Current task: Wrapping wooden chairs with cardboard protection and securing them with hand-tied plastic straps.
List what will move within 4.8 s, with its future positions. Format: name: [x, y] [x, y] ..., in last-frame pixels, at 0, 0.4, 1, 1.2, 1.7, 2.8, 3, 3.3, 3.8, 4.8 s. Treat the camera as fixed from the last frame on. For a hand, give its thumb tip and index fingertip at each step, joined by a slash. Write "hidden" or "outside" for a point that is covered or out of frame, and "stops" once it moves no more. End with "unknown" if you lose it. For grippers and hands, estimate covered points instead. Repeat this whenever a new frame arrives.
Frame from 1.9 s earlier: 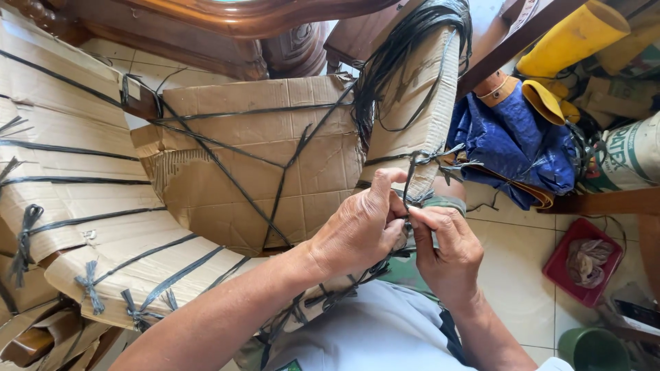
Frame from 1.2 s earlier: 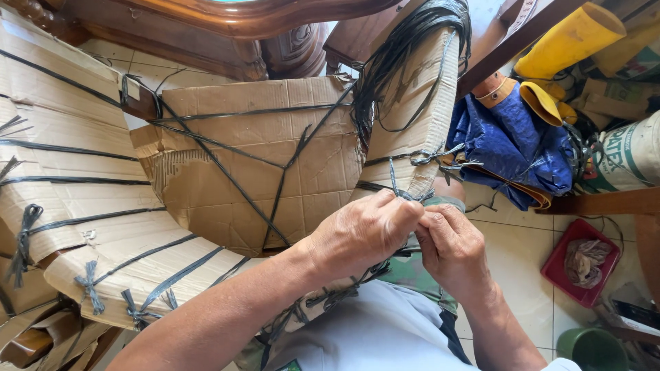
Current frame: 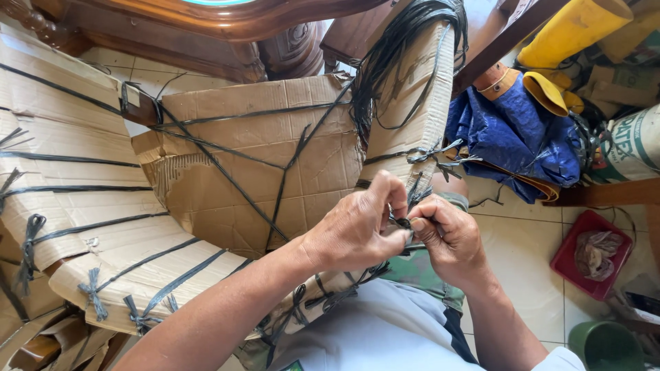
black plastic strap: [405, 216] [407, 214] [411, 201] [409, 202] [406, 211] [399, 233] stops
black plastic strap: hidden hidden hidden hidden hidden hidden hidden hidden [368, 167] [247, 87]
left hand: [400, 237]/[398, 204] [399, 228]/[404, 211] [403, 224]/[415, 220] [406, 230]/[419, 216] [409, 234]/[414, 224] [377, 211]/[371, 193] [363, 193]/[355, 181] [345, 181]/[338, 170] [372, 187]/[377, 151] [83, 76]/[109, 86]
right hand: [412, 219]/[408, 223] [409, 220]/[407, 223] [410, 219]/[412, 229] [417, 224]/[414, 225] [415, 228]/[412, 222] [466, 174]/[457, 179] [462, 122]/[453, 102] [437, 107]/[444, 100] [382, 159]/[381, 153] [425, 88]/[421, 96]

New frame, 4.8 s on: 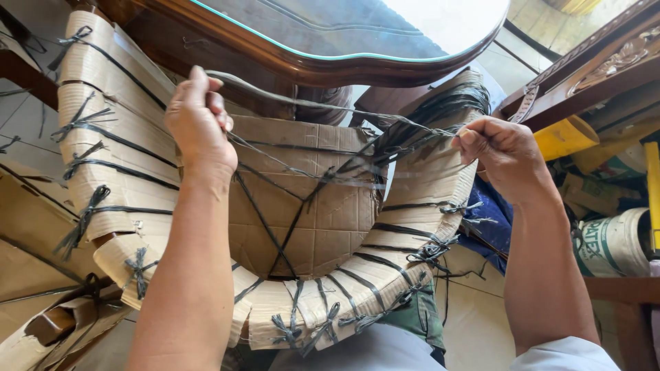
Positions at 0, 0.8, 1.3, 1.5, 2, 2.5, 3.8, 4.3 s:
black plastic strap: [325, 107] [321, 111] [303, 128] [296, 123] [288, 116] [277, 109] [291, 103] [273, 134]
left hand: [197, 73]/[213, 85] [311, 113]/[315, 108] [282, 91]/[291, 91] [284, 96]/[290, 92] [253, 90]/[257, 98] [221, 80]/[230, 86] [178, 66]/[195, 84] [146, 72]/[158, 76]
right hand: [464, 135]/[458, 141] [336, 98]/[332, 114] [315, 132]/[316, 149] [314, 134]/[308, 137] [315, 122]/[306, 132] [314, 125]/[309, 136] [382, 74]/[375, 83] [332, 156]/[338, 158]

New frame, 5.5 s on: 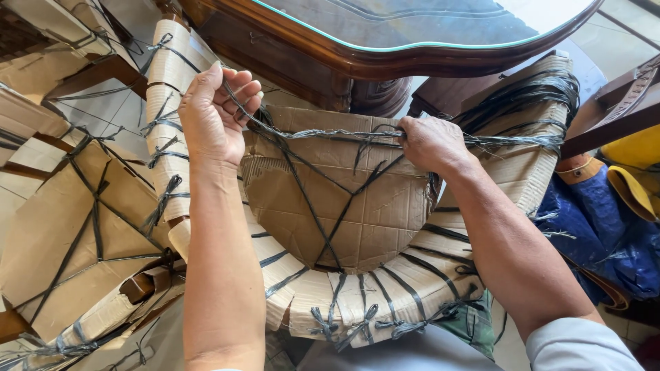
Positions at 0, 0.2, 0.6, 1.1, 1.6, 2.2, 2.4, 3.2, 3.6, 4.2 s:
black plastic strap: [320, 133] [320, 132] [375, 103] [346, 148] [349, 112] [347, 117] [356, 115] [334, 108] [359, 152] [331, 130]
left hand: [212, 70]/[223, 72] [243, 73]/[252, 83] [300, 150]/[293, 160] [348, 119]/[353, 138] [323, 106]/[332, 102] [324, 109]/[327, 103] [332, 132]/[334, 134] [249, 69]/[260, 102] [343, 122]/[344, 143] [303, 129]/[306, 145]
right hand: [400, 140]/[405, 136] [399, 134]/[403, 132] [406, 114]/[406, 118] [347, 148]/[338, 103] [369, 121]/[363, 144] [373, 116]/[367, 138] [390, 101]/[378, 123] [416, 88]/[408, 108] [377, 133]/[383, 99] [363, 133]/[356, 136]

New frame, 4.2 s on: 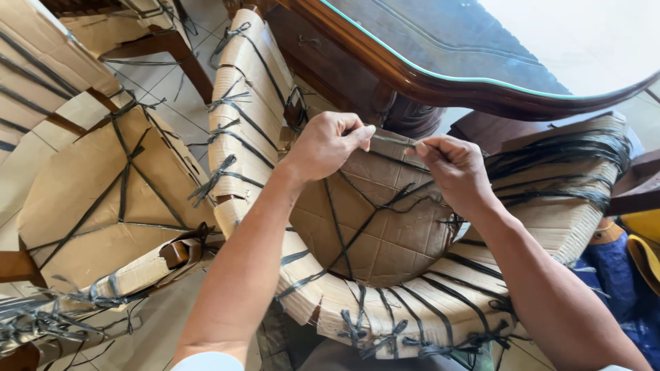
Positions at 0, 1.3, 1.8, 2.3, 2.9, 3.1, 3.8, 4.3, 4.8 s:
black plastic strap: [392, 141] [295, 188] [263, 128] [235, 99] [274, 77] [285, 91] [269, 86] [269, 79] [250, 80]
left hand: [368, 135]/[366, 150] [278, 199]/[274, 203] [225, 117]/[234, 118] [209, 80]/[219, 87] [253, 71]/[257, 66] [217, 59]/[226, 46] [264, 96]/[273, 95] [263, 81]/[265, 95] [253, 81]/[257, 93]
right hand: [420, 151]/[413, 153] [311, 181]/[315, 188] [314, 147]/[315, 157] [310, 128]/[307, 138] [293, 86]/[297, 98] [293, 74]/[294, 85] [269, 81]/[271, 82] [279, 77]/[275, 79] [255, 87]/[246, 58]

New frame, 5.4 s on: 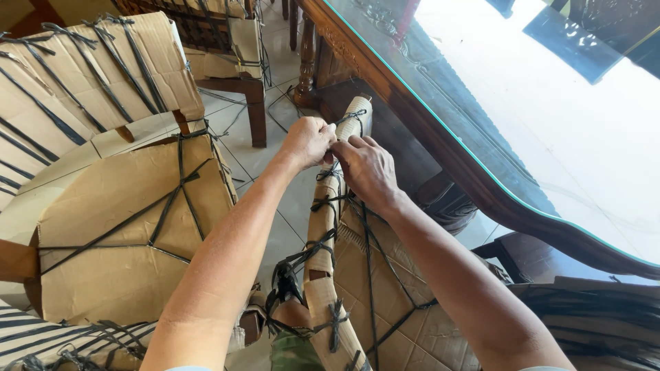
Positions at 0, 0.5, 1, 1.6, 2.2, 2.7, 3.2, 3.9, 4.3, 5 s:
black plastic strap: [334, 146] [344, 150] [339, 144] [338, 154] [351, 156] [351, 146] [353, 147] [349, 156] [347, 158] [343, 149]
left hand: [332, 132]/[331, 146] [351, 153]/[332, 161] [326, 149]/[327, 155] [318, 138]/[320, 140] [344, 162]/[352, 154] [351, 154]/[353, 149] [346, 144]/[344, 146] [336, 156]/[332, 143] [342, 139]/[347, 139] [340, 144]/[342, 135]
right hand: [332, 152]/[333, 152] [338, 153]/[337, 156] [343, 149]/[342, 150] [353, 174]/[351, 182] [357, 153]/[355, 161] [358, 141]/[352, 146] [378, 141]/[369, 153] [367, 157]/[360, 170] [366, 143]/[355, 147] [350, 146]/[346, 144]

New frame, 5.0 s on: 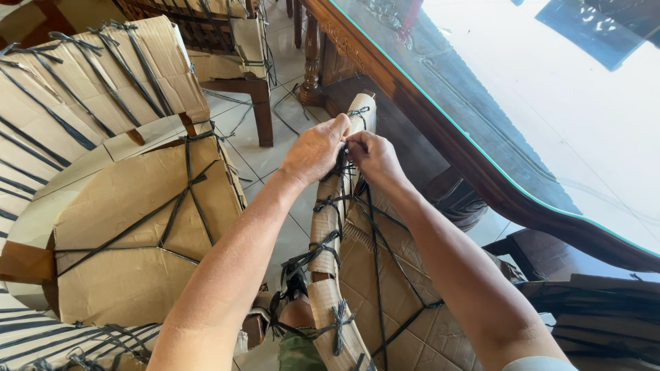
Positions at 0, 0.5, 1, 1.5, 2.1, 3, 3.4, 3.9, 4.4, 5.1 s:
black plastic strap: hidden hidden hidden hidden hidden hidden [625, 348] [638, 336] [622, 347] [646, 350]
left hand: [340, 145]/[342, 136] [314, 136]/[318, 112] [334, 97]/[345, 66] [513, 339]/[507, 336] [429, 315]/[423, 296] [437, 290]/[431, 273] [435, 291]/[429, 276] [544, 347]/[538, 284] [556, 325]/[539, 316] [541, 336]/[534, 315]
right hand: [351, 146]/[347, 144] [366, 165]/[368, 156] [493, 334]/[478, 321] [469, 344]/[472, 341] [484, 346]/[483, 351] [640, 353]/[645, 346] outside/[659, 358] outside outside outside

